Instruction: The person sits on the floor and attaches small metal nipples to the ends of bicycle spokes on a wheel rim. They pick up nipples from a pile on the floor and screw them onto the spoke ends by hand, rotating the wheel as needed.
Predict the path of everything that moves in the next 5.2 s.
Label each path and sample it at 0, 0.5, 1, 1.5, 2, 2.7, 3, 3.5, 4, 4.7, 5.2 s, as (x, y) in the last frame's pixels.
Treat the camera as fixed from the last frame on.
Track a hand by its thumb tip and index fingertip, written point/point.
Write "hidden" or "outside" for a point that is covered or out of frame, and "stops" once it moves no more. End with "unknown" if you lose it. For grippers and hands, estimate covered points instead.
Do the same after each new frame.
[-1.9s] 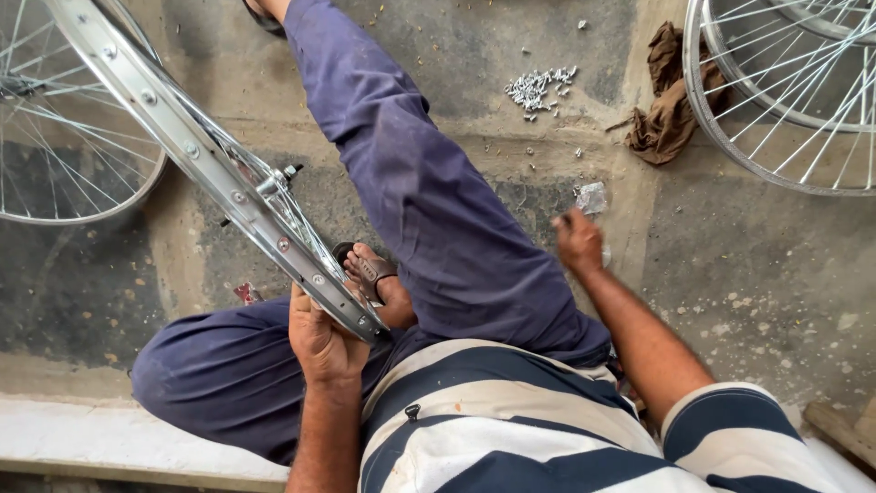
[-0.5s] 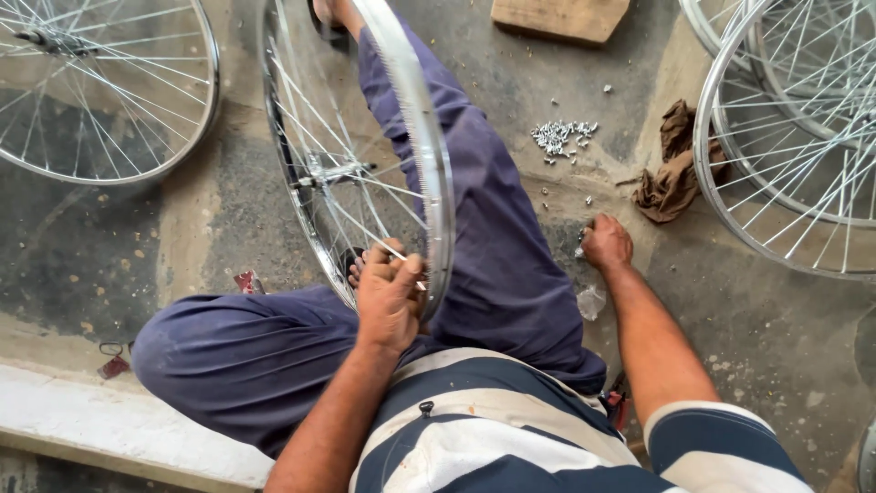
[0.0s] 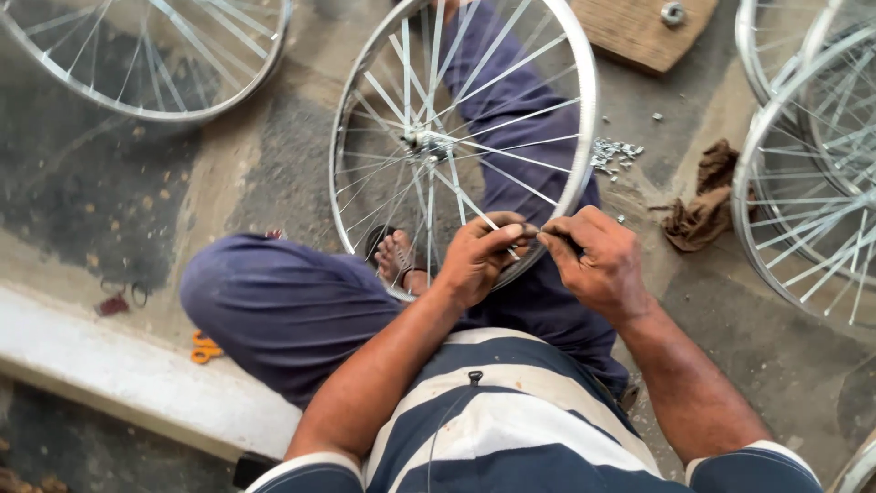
spoked bicycle wheel: (458, 140) (443, 139) (445, 135) (445, 136) (440, 136) (441, 132) (445, 134) (442, 145) (439, 125) (483, 93) (492, 92)
small clear plastic packet: (642, 245) (642, 245) (642, 245) (642, 245) (642, 245) (642, 245) (642, 245) (642, 245) (642, 245) (623, 242) (621, 246)
small metal spoke nipple: (538, 231) (521, 237) (516, 232) hidden hidden hidden hidden hidden hidden hidden hidden
left hand: (513, 229)/(518, 221) (516, 229)/(523, 220) (519, 230)/(526, 219) (503, 221)/(522, 212) (514, 219)/(516, 217) (523, 218)/(522, 217) (526, 219)/(526, 219) (500, 223)/(497, 207) (464, 208)/(462, 197) (489, 235)/(485, 214) (494, 217)/(492, 195)
right hand: (548, 237)/(552, 228) (528, 240)/(538, 227) (520, 237)/(521, 227) (537, 237)/(541, 226) (548, 250)/(556, 238) (538, 241)/(550, 238) (537, 240)/(552, 233) (511, 251)/(516, 224) (772, 221)/(789, 215) (624, 238)/(632, 230) (620, 244)/(632, 235)

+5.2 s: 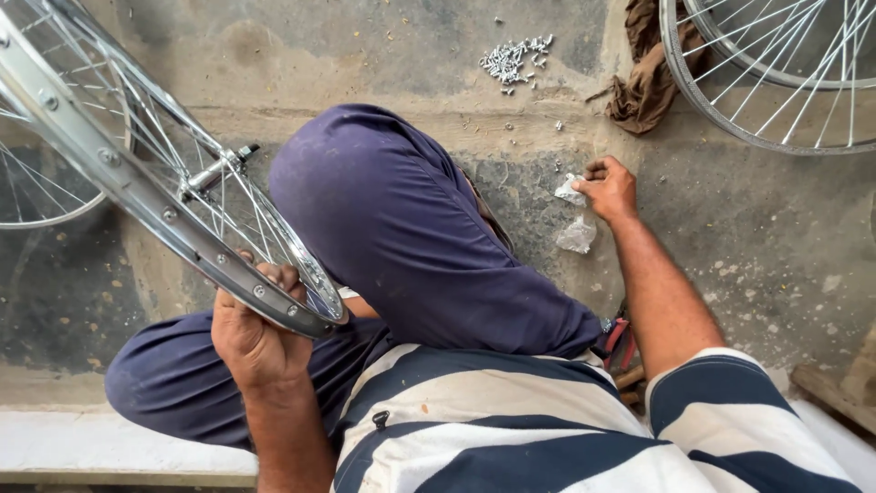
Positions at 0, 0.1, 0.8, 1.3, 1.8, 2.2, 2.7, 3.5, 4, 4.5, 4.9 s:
spoked bicycle wheel: (178, 164) (178, 161) (139, 174) (122, 168) (118, 168) (176, 192) (222, 187) (232, 237) (251, 194) stops
small metal spoke nipple: hidden hidden hidden hidden hidden hidden hidden (188, 374) (184, 337) (203, 309) (218, 328)
left hand: (247, 290)/(252, 261) (246, 297)/(253, 264) (221, 305)/(225, 264) (212, 300)/(222, 260) (190, 297)/(215, 250) (188, 317)/(206, 274) (236, 315)/(258, 286) (247, 349)/(257, 307) (200, 385)/(150, 359) (183, 330)/(157, 330) (201, 322)/(195, 303)
right hand: (574, 185)/(588, 169) (577, 190)/(590, 173) (581, 160)/(582, 152) (544, 103)/(539, 89) (535, 90)/(536, 87) (523, 82)/(519, 77) (362, 125)/(347, 133) (201, 371)/(164, 372) (198, 327)/(163, 333) (214, 310)/(188, 299) (234, 327)/(205, 327)

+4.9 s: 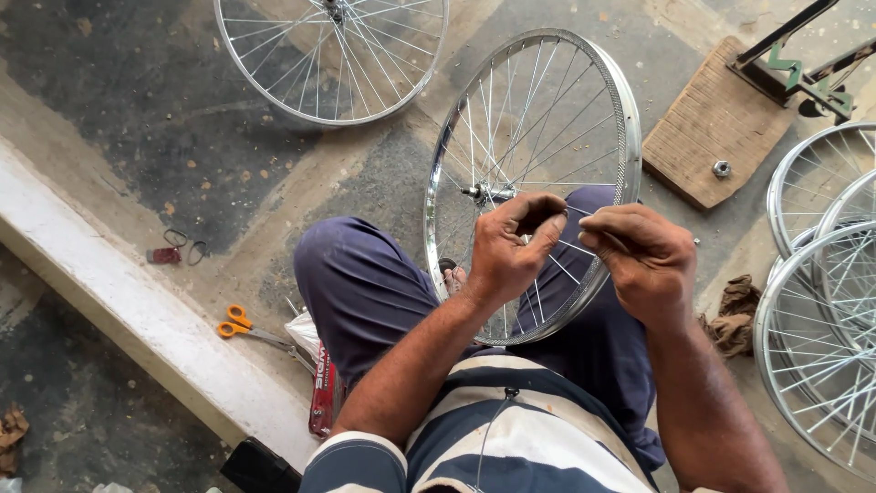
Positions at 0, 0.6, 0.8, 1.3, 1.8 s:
spoked bicycle wheel: (531, 189) (531, 189) (531, 189) (524, 172) (506, 171)
small metal spoke nipple: (582, 230) (598, 231) (585, 241) (592, 227) (567, 281)
left hand: (561, 219)/(563, 207) (511, 218)/(505, 215) (519, 246)/(501, 239) (551, 272)/(550, 268) (543, 245)/(548, 246)
right hand: (587, 237)/(589, 223) (595, 235)/(599, 227) (590, 243)/(593, 240) (593, 230)/(603, 226) (577, 285)/(575, 274)

